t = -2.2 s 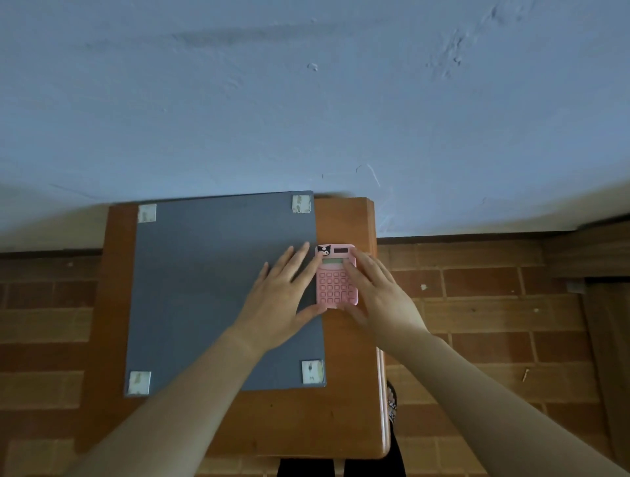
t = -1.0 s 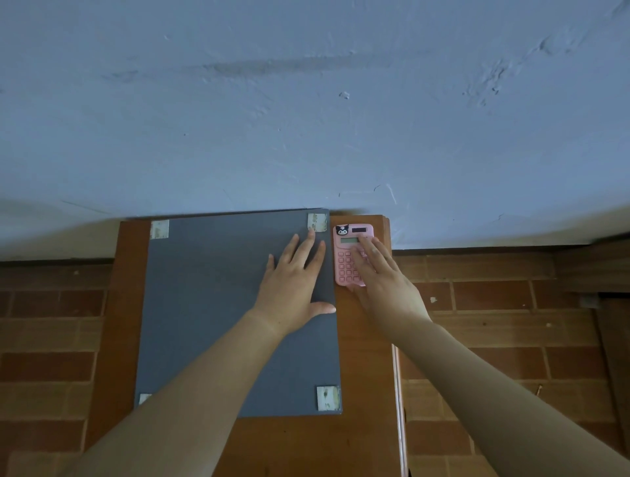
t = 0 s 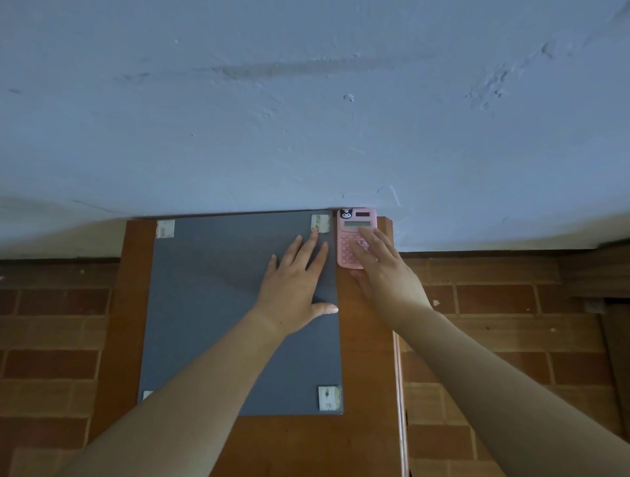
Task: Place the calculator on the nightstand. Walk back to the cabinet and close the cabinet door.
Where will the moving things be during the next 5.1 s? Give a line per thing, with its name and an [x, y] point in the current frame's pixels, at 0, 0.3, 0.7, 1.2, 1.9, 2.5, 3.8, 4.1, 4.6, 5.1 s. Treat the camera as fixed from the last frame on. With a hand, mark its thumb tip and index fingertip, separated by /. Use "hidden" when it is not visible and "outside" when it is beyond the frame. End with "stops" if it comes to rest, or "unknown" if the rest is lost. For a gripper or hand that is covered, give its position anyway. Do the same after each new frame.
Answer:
left hand: [340, 303]/[324, 239] [337, 294]/[326, 246] [326, 306]/[314, 227] unknown
right hand: [357, 267]/[353, 239] [367, 275]/[371, 237] [394, 309]/[410, 247] unknown

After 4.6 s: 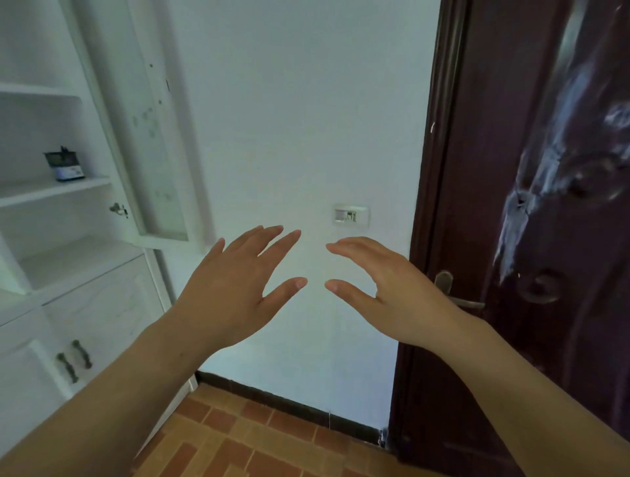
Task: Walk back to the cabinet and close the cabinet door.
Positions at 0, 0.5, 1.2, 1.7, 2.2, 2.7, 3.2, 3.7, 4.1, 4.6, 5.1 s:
white-framed glass cabinet door: [128, 87] [128, 87] [128, 87] [128, 87] [128, 87] [130, 87] [126, 87] [105, 81] [87, 82] [50, 82] [25, 80]
left hand: [303, 279]/[298, 227] [276, 210]/[272, 185] [218, 171]/[210, 153] [185, 139]/[171, 122] [171, 101]/[156, 81] [174, 98]/[156, 71] [164, 101]/[149, 74] [131, 101]/[114, 72] [99, 101]/[73, 69] [35, 103]/[4, 67] outside
right hand: [326, 280]/[322, 242] [290, 205]/[288, 187] [231, 167]/[228, 156] [201, 145]/[197, 134] [186, 133]/[184, 117] [178, 135]/[180, 118] [171, 142]/[170, 123] [140, 148]/[140, 122] [111, 149]/[107, 126] [56, 157]/[50, 133] [15, 159]/[11, 127]

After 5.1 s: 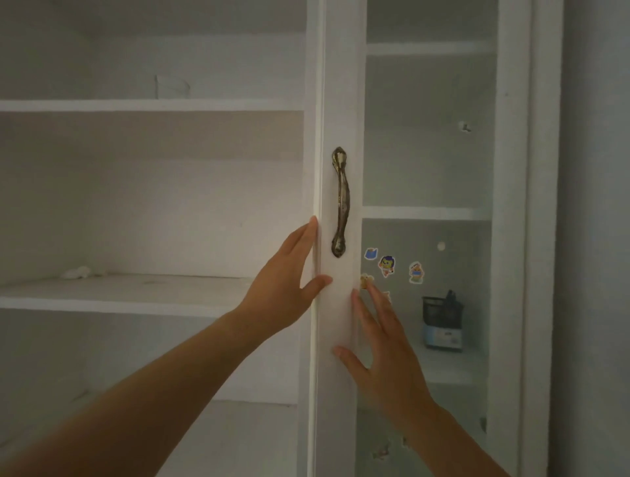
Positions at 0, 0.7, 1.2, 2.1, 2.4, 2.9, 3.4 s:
white-framed glass cabinet door: [425, 202] [422, 205] [416, 206] stops
left hand: [331, 274]/[313, 212] [326, 312]/[313, 257] [336, 338]/[333, 277] [338, 362]/[327, 287] [335, 362]/[327, 290] [332, 356]/[328, 288] [349, 334]/[330, 285]
right hand: [333, 345]/[355, 286] [359, 346]/[371, 287] [371, 359]/[385, 298] [369, 362]/[384, 302] [366, 365]/[383, 303] [367, 366]/[380, 303] [366, 347]/[380, 298]

